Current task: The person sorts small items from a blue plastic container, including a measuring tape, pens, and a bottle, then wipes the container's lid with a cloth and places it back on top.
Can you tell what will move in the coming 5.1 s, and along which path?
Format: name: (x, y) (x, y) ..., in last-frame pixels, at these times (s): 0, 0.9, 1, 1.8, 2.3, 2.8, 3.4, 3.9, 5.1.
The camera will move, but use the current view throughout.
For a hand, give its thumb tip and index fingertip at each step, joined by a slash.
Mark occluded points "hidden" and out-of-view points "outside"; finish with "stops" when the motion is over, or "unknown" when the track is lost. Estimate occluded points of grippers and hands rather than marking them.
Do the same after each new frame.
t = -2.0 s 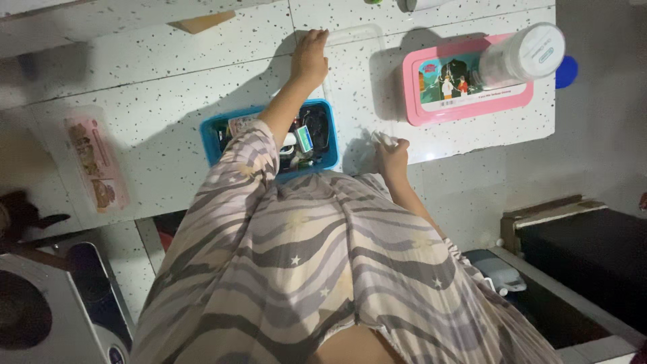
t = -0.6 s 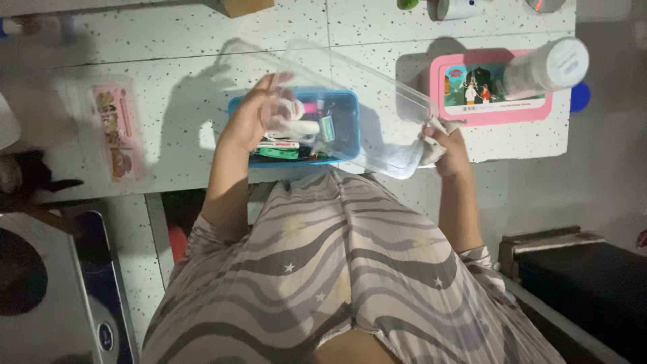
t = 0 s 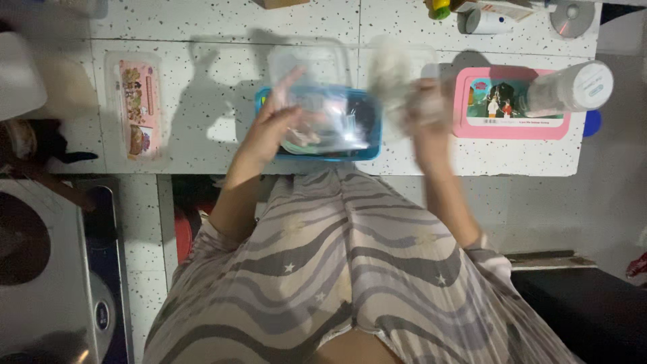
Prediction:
clear plastic lid: (354, 101) (370, 111) (370, 102) (370, 100) (378, 95) (376, 113) (350, 122) (377, 111) (360, 128)
white wiping cloth: (396, 79) (376, 74) (330, 93) (378, 77) (329, 102) (356, 104) (431, 72) (339, 106) (367, 104)
left hand: (298, 108)/(299, 75) (327, 147)/(320, 91) (324, 144)/(323, 95) (324, 148)/(317, 90) (322, 147)/(321, 100) (323, 152)/(330, 98) (294, 141)/(305, 89) (331, 138)/(330, 92) (295, 88)/(293, 97)
right hand: (428, 101)/(415, 92) (362, 98)/(383, 58) (330, 123)/(343, 81) (357, 104)/(381, 59) (325, 131)/(340, 86) (342, 103)/(362, 83) (417, 57)/(425, 75) (325, 97)/(343, 84) (364, 89)/(379, 97)

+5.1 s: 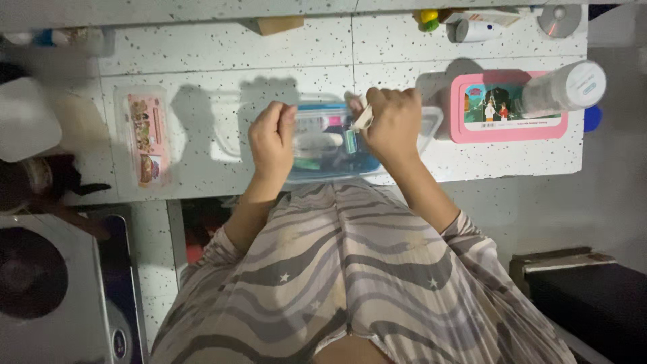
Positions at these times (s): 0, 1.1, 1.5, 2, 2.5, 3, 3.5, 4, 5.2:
clear plastic lid: (356, 140) (348, 134) (323, 111) (341, 124) (340, 90) (346, 105) stops
white wiping cloth: (361, 116) (330, 121) (401, 70) (383, 82) (319, 125) (325, 106) (325, 104) (316, 105) (381, 141)
left hand: (290, 106)/(289, 114) (318, 93)/(305, 117) (259, 84)/(260, 115) (331, 105)/(324, 98) (274, 90)/(285, 90) (286, 104)/(294, 103) (288, 102)/(296, 101) (285, 106)/(292, 104) (253, 112)/(265, 76)
right hand: (357, 103)/(373, 109) (345, 106)/(352, 103) (387, 67)/(402, 68) (356, 72)/(395, 78) (316, 133)/(322, 93) (333, 119)/(328, 76) (330, 112)/(335, 72) (316, 116)/(320, 72) (370, 135)/(391, 131)

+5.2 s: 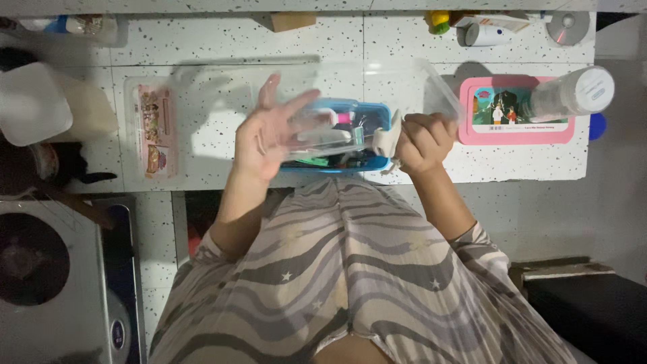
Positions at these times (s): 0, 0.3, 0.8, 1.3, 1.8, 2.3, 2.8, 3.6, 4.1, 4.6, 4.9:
clear plastic lid: (354, 104) (350, 88) (381, 92) (387, 95) (376, 98) (367, 104) (368, 112) (326, 122) (332, 115) (332, 126) (333, 132)
white wiping cloth: (388, 142) (407, 105) (362, 114) (323, 136) (398, 71) (411, 58) (326, 134) (426, 90) (424, 99) stops
left hand: (261, 108)/(274, 73) (293, 124)/(277, 72) (321, 138)/(311, 87) (320, 139)/(310, 87) (325, 143)/(312, 91) (319, 144)/(305, 87) (313, 141)/(306, 89) (254, 134)/(237, 76) (244, 109)/(270, 105) (277, 140)/(273, 124) (276, 143)/(269, 125)
right hand: (378, 136)/(400, 132) (400, 101)/(409, 104) (358, 118)/(364, 109) (321, 150)/(325, 122) (396, 87)/(405, 49) (405, 84)/(409, 47) (346, 148)/(331, 129) (427, 97)/(438, 75) (400, 127)/(404, 122) (390, 129)/(410, 108) (382, 137)/(404, 115)

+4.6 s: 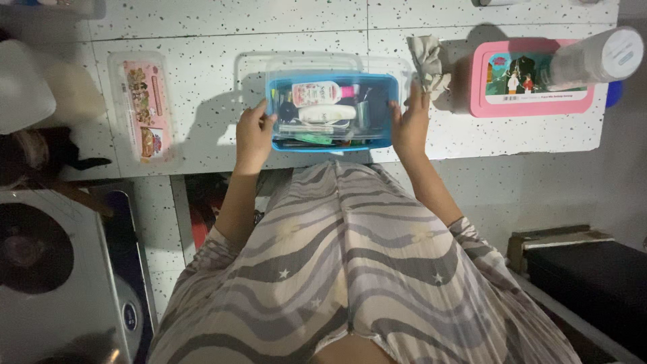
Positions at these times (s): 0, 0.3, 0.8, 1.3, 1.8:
clear plastic lid: (332, 100) (333, 107) (336, 110) stops
left hand: (274, 117)/(269, 100) (274, 120)/(265, 101) (274, 129)/(266, 107) (275, 134)/(265, 114) (314, 118)/(307, 84)
right hand: (393, 101)/(415, 78) (385, 111)/(408, 85) (385, 114)/(407, 89) (384, 117)/(405, 91) (377, 114)/(399, 86)

